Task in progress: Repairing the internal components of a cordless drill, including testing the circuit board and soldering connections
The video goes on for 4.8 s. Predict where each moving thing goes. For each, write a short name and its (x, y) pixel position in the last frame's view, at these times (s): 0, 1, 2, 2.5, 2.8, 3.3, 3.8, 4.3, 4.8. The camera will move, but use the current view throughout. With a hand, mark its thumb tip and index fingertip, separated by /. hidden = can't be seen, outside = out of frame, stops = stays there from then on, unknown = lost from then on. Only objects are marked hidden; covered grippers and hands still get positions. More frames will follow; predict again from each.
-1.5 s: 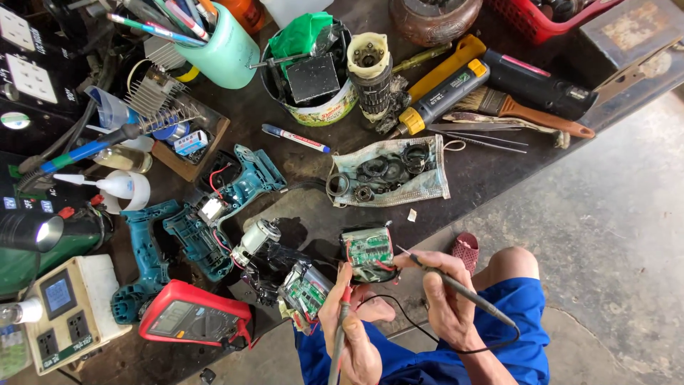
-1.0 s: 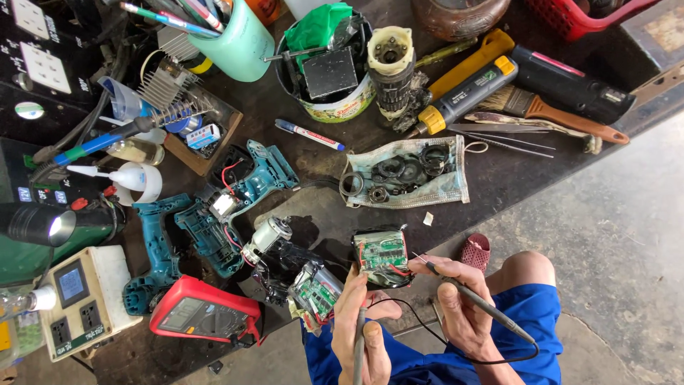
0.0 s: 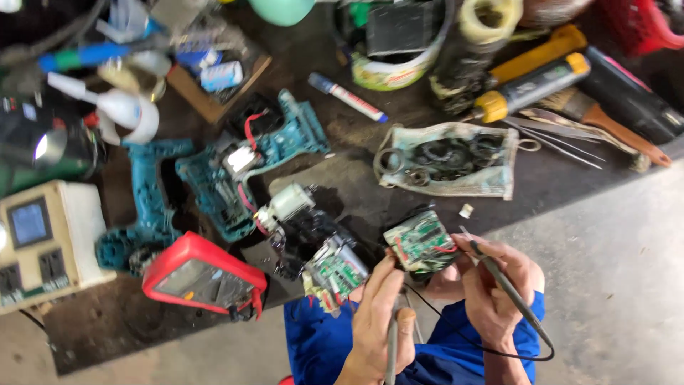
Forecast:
battery pack with green circuit board and dark wrapping: (420, 243) (438, 233) (434, 240) stops
grey test probe with red lead: (392, 344) (397, 356) (382, 335) (388, 331) (392, 328) (387, 321) stops
grey test probe with black lead: (504, 282) (494, 292) (497, 285) (504, 289) (509, 286) (518, 281) (526, 283) (528, 283) (538, 279)
left hand: (408, 316)/(396, 271) (411, 333)/(414, 291) (403, 311)/(401, 281) (416, 307)/(407, 286) (421, 300)/(412, 280) (420, 296)/(412, 273) (421, 293)/(415, 274) (419, 294)/(412, 273) (423, 288)/(419, 271)
right hand: (469, 260)/(479, 248) (476, 256)/(490, 241) (463, 266)/(490, 248) (480, 265)/(491, 251) (486, 265)/(494, 245) (490, 262)/(487, 243) (495, 260)/(488, 244) (495, 263)/(490, 245) (502, 260)/(491, 246)

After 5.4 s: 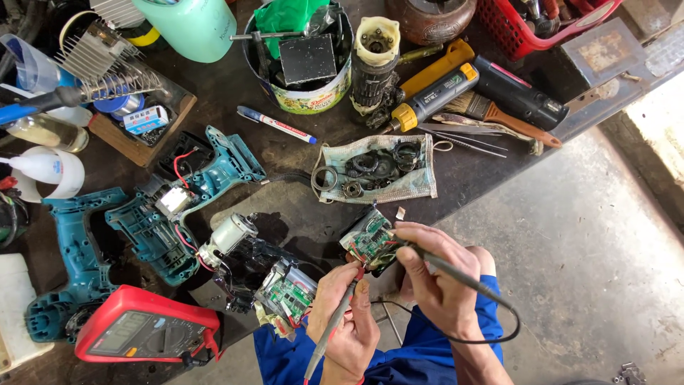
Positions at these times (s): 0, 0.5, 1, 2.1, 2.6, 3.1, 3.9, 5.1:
grey test probe with red lead: (332, 322) (332, 326) (330, 336) (332, 325) (339, 319) (342, 317) (339, 317) (338, 321)
grey test probe with black lead: (453, 272) (433, 278) (430, 272) (493, 267) (473, 297) (484, 279) (475, 283) (470, 274)
right hand: (400, 251)/(399, 234) (383, 255)/(379, 238) (381, 258)/(380, 248) (452, 259)/(435, 245) (433, 285)/(420, 269) (439, 259)/(430, 242) (420, 252)/(417, 240) (423, 247)/(416, 234)

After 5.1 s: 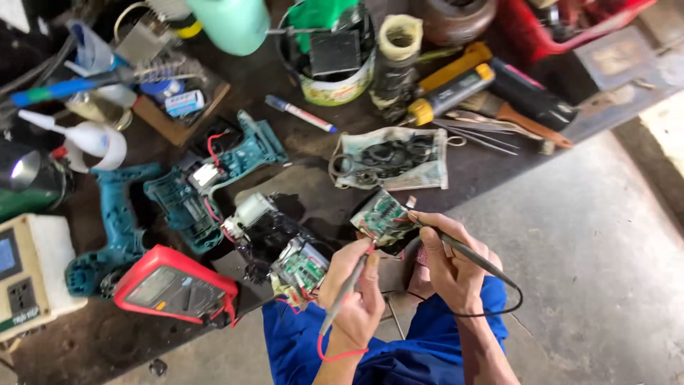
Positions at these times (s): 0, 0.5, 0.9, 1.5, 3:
grey test probe with red lead: (344, 289) (404, 347) (407, 327) (408, 328) hidden
grey test probe with black lead: (470, 255) (439, 336) (420, 338) (416, 341) hidden
left hand: (372, 260)/(370, 245) (400, 329)/(398, 301) (285, 351)/(285, 343) (193, 307)/(168, 288) (437, 314)/(431, 294)
right hand: (428, 228)/(422, 216) (415, 320)/(405, 303) (390, 325)/(386, 307) (397, 327)/(395, 304) (475, 176)/(483, 167)

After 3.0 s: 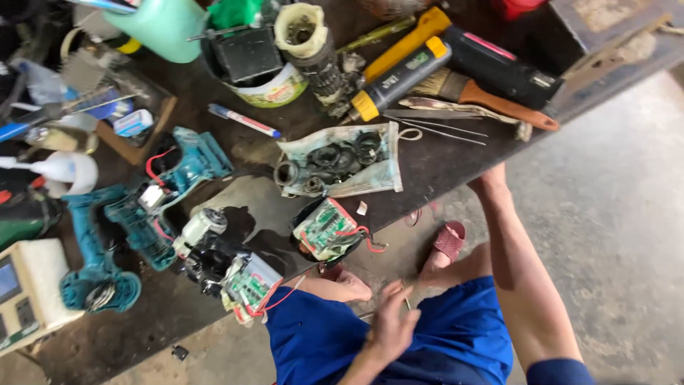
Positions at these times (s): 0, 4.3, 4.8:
left hand: (415, 309)/(411, 288) outside unknown
right hand: (466, 153)/(474, 142) outside outside

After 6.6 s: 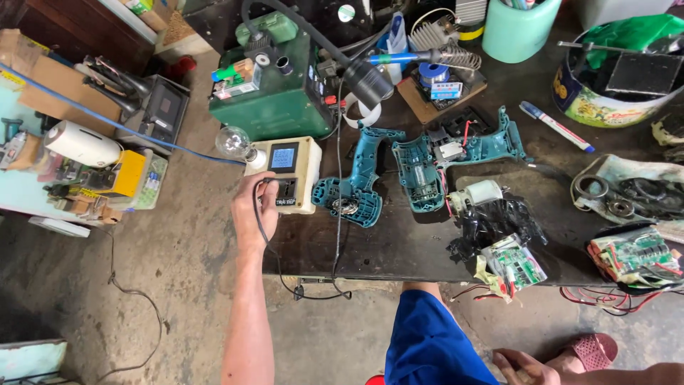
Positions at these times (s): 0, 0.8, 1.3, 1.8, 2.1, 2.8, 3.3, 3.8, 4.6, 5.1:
black power plug with cord: (265, 184) (273, 177) (283, 179) stops
battery pack with green circuit board and grey cells: (514, 265) (514, 265) (514, 265) (518, 263) (520, 267) (527, 272) (516, 274) (534, 276) (527, 267) (528, 255)
black taped battery casing: (494, 225) (494, 225) (494, 225) (491, 224) (479, 235) (491, 254) (458, 243) (494, 255) (491, 250) (485, 242)
crumpled cream masking tape: (492, 280) (492, 280) (492, 280) (492, 280) (498, 286) (511, 297) (501, 299) (514, 297) (513, 293) (515, 282)
left hand: (272, 182)/(275, 177) (280, 182)/(284, 173) (311, 262)/(317, 258) (472, 250)/(451, 223) (480, 261)/(468, 226) (510, 296)/(499, 231) (455, 239)/(458, 234) (497, 263)/(505, 249) (498, 257)/(498, 253) (512, 259)/(495, 250)
right hand: (500, 361)/(495, 352) (488, 356)/(488, 356) (518, 336)/(545, 316) (505, 281)/(551, 263) (525, 296)/(559, 264) (522, 291)/(546, 259) (522, 291)/(549, 261) (522, 291)/(560, 258) (533, 295)/(566, 255) (551, 294)/(581, 281)

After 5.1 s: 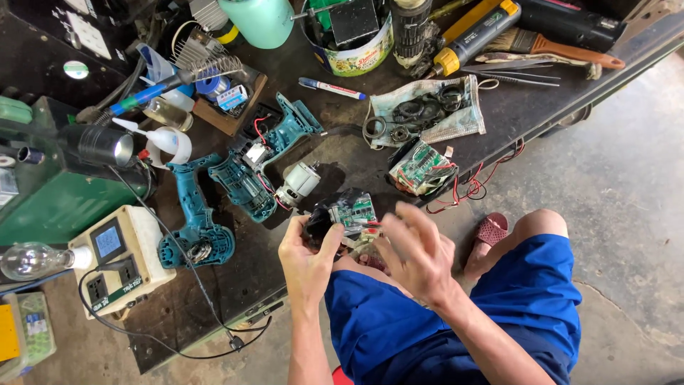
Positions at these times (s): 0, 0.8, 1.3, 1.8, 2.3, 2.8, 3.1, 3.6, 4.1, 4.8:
battery pack with green circuit board and grey cells: (355, 214) (355, 211) (357, 212) (360, 215) (354, 206) (358, 204) (358, 204) (358, 206) (349, 194) (351, 193)
black taped battery casing: (324, 220) (326, 218) (329, 217) (330, 220) (324, 222) (329, 223) (331, 224) (332, 227) (321, 226) (392, 307)
crumpled cream masking tape: (360, 241) (365, 240) (364, 242) (368, 248) (377, 251) (363, 244) (356, 239) (363, 249) (364, 278) hidden
left hand: (342, 226)/(328, 225) (343, 227)/(329, 227) (342, 226)/(329, 228) (340, 227)/(328, 226) (339, 222)/(330, 221) (340, 219)/(331, 225) (341, 219)/(331, 226) (342, 221)/(333, 229) (335, 208)/(330, 221) (396, 306)/(402, 287)
right hand: (380, 238)/(383, 219) (369, 250)/(384, 240) (372, 239)/(375, 243) (376, 250)/(374, 252) (392, 250)/(398, 258) (359, 249)/(364, 253) (364, 237)/(370, 251) (365, 242)/(377, 257) (369, 283)/(380, 289) (411, 283)/(413, 265)

